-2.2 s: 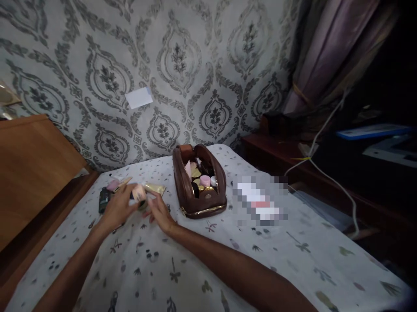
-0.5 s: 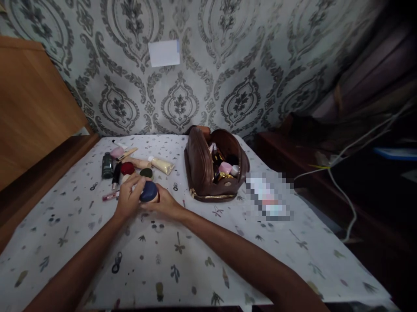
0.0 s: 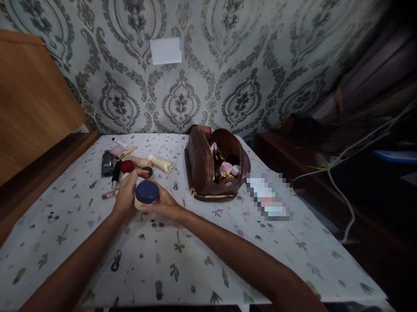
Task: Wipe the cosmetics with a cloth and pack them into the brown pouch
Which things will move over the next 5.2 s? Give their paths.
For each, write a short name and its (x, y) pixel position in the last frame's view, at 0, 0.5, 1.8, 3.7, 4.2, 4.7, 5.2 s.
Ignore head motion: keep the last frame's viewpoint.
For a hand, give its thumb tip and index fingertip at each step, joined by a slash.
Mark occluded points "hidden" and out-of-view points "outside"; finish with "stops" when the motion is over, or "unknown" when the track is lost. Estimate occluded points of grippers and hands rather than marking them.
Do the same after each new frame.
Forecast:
beige jar with blue lid: (147, 195) (148, 191) (149, 191) (142, 198) (153, 206) (171, 185) (238, 114)
small white cloth: (139, 182) (137, 185) (138, 184) hidden hidden (146, 215) (153, 206)
right hand: (139, 208)/(141, 188) (138, 203)/(144, 181) (144, 194)/(144, 183) (137, 212)/(134, 188) (149, 219)/(143, 192) (167, 199)/(164, 170) (229, 122)/(244, 103)

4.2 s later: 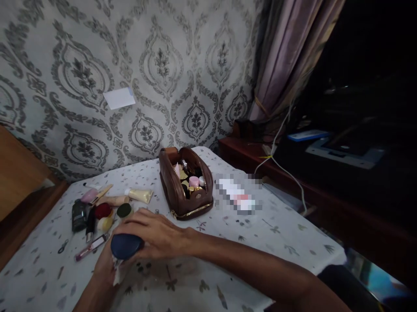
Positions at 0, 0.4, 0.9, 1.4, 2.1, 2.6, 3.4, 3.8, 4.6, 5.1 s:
beige jar with blue lid: (126, 247) (137, 218) (182, 138) (186, 150) (174, 153) hidden hidden hidden hidden (174, 157)
small white cloth: hidden (123, 259) (130, 247) hidden hidden hidden hidden hidden hidden hidden
right hand: (123, 263)/(112, 235) (134, 234)/(127, 205) (178, 146)/(184, 129) (183, 155)/(187, 141) (178, 159)/(172, 149) unknown

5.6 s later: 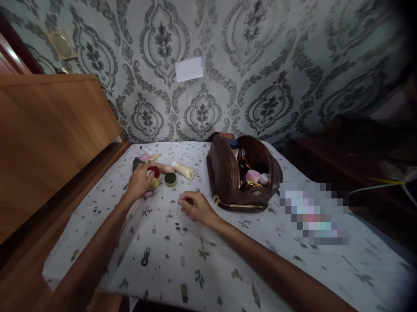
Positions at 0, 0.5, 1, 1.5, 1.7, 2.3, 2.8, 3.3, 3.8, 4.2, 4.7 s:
red jar with gold lid: (154, 172) (153, 172) (154, 173) (184, 199) (185, 205) (179, 210) (187, 206) (182, 202) (180, 202) (179, 197) (183, 199)
small white cloth: hidden hidden (152, 173) (177, 200) (177, 201) (174, 201) (173, 199) (172, 197) (172, 199) (172, 198) (177, 204)
left hand: (153, 172)/(154, 167) (158, 174)/(155, 167) (160, 173)/(161, 167) (189, 200)/(186, 193) (185, 196)/(183, 194) (174, 189)/(178, 187) (188, 204)/(190, 189) (182, 204)/(179, 183) (181, 201)/(179, 195) (176, 198)/(180, 191) (180, 198)/(183, 187)
right hand: (180, 202)/(181, 207) (180, 206)/(180, 211) (180, 206)/(178, 207) (180, 207)/(179, 193) (178, 212)/(176, 198) (175, 218)/(174, 202) (179, 213)/(176, 199) (180, 203)/(182, 200) (185, 196)/(182, 197) (178, 205)/(182, 195) (179, 207)/(182, 192)

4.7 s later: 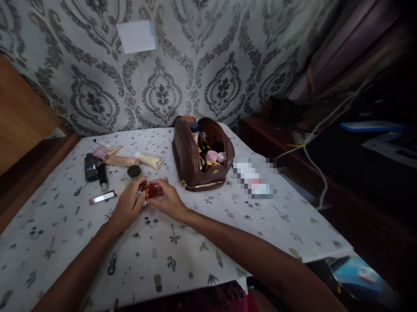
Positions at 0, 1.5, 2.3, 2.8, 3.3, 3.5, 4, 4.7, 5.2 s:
red jar with gold lid: (150, 191) (147, 198) (149, 201) (140, 206) (142, 207) (146, 206) (144, 210) (147, 202) (145, 201)
small white cloth: (143, 198) (138, 191) (141, 192) (134, 194) (138, 192) (138, 193) (136, 193) (135, 203) (130, 200)
left hand: (145, 191)/(148, 179) (144, 189)/(145, 178) (144, 192)/(149, 180) (137, 185)/(138, 180) (139, 185)/(145, 187) (137, 186)/(141, 182) (138, 186)/(141, 182) (134, 197)/(139, 181) (128, 181)/(132, 179)
right hand: (146, 201)/(148, 184) (140, 211)/(142, 182) (138, 217)/(143, 183) (138, 217)/(138, 195) (139, 216)/(143, 191) (137, 219)/(140, 193) (138, 224)/(138, 195) (141, 216)/(143, 199) (144, 210)/(141, 197)

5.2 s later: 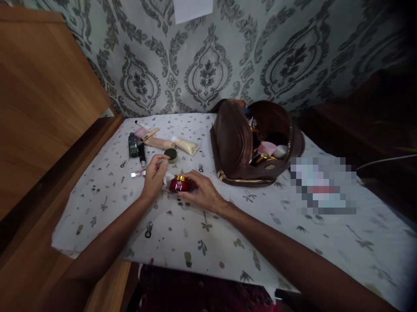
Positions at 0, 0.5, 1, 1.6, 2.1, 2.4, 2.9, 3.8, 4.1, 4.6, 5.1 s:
red jar with gold lid: (180, 184) (183, 186) (175, 185) (172, 192) (176, 188) (175, 192) (174, 201) (183, 196) stops
small white cloth: (167, 180) (177, 185) (166, 182) (167, 179) (168, 179) (170, 179) (173, 181) (177, 183) (185, 171) (158, 169) (172, 189)
left hand: (167, 162)/(170, 161) (179, 172)/(180, 163) (174, 167)/(177, 164) (175, 169)/(176, 168) (174, 165)/(177, 169) (176, 170)/(175, 168) (177, 173)/(178, 169) (177, 170)/(178, 166) (182, 167)/(183, 163) (164, 171)/(162, 161) (177, 190)/(180, 186)
right hand: (179, 192)/(177, 179) (179, 195)/(176, 181) (176, 195)/(175, 176) (183, 194)/(172, 179) (181, 193)/(176, 174) (180, 196)/(173, 174) (185, 195)/(169, 187) (175, 191)/(174, 181) (185, 176)/(187, 173) (173, 206)/(177, 181) (177, 208)/(180, 191)

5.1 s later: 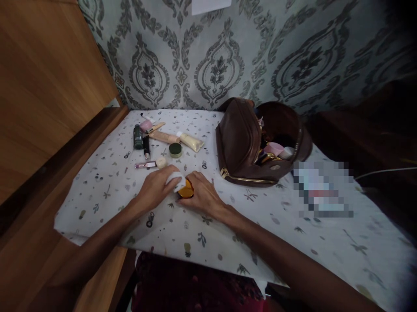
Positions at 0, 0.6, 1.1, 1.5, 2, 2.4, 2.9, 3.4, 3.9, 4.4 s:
red jar with gold lid: (186, 189) (187, 190) (189, 177) (185, 184) (192, 169) (250, 168) (344, 99) (273, 110) (258, 114) (264, 109)
small white cloth: (177, 181) (187, 180) (173, 183) (168, 179) (193, 196) (212, 199) (271, 146) (262, 145) stops
left hand: (182, 183)/(185, 179) (190, 176)/(192, 175) (178, 182)/(177, 177) (177, 171)/(174, 171) (197, 191)/(192, 184) (215, 182)/(213, 176) (286, 128)/(273, 135) (271, 129)/(273, 126) stops
right hand: (179, 200)/(183, 185) (183, 203)/(182, 166) (187, 185)/(188, 171) (192, 189)/(183, 171) (186, 179)/(193, 159) (233, 181)/(235, 149) (312, 112)/(326, 85) (269, 125)/(263, 110) (258, 125)/(251, 118) (263, 117)/(254, 111)

